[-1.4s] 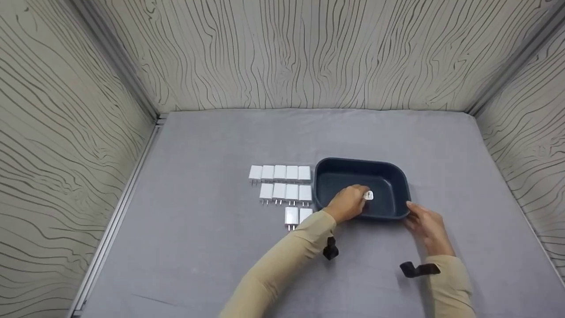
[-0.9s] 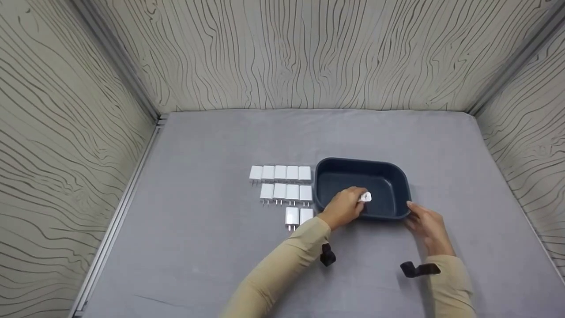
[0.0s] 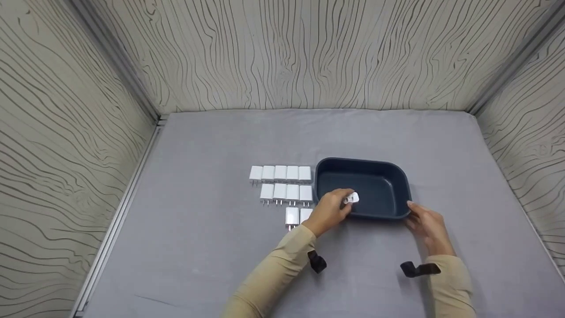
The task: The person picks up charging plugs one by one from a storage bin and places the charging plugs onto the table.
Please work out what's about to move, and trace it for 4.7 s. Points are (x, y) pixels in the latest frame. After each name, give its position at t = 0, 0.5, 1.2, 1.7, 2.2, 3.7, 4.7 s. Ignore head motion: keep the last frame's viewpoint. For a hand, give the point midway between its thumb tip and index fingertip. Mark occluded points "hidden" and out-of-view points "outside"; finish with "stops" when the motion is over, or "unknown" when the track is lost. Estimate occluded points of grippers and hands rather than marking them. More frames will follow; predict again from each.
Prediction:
white charging plug: (352, 199) (347, 199) (331, 200) (323, 197) (319, 195) (280, 204) (278, 212)
left hand: (359, 205) (353, 206) (338, 205) (331, 203) (326, 201) (288, 211) (284, 220)

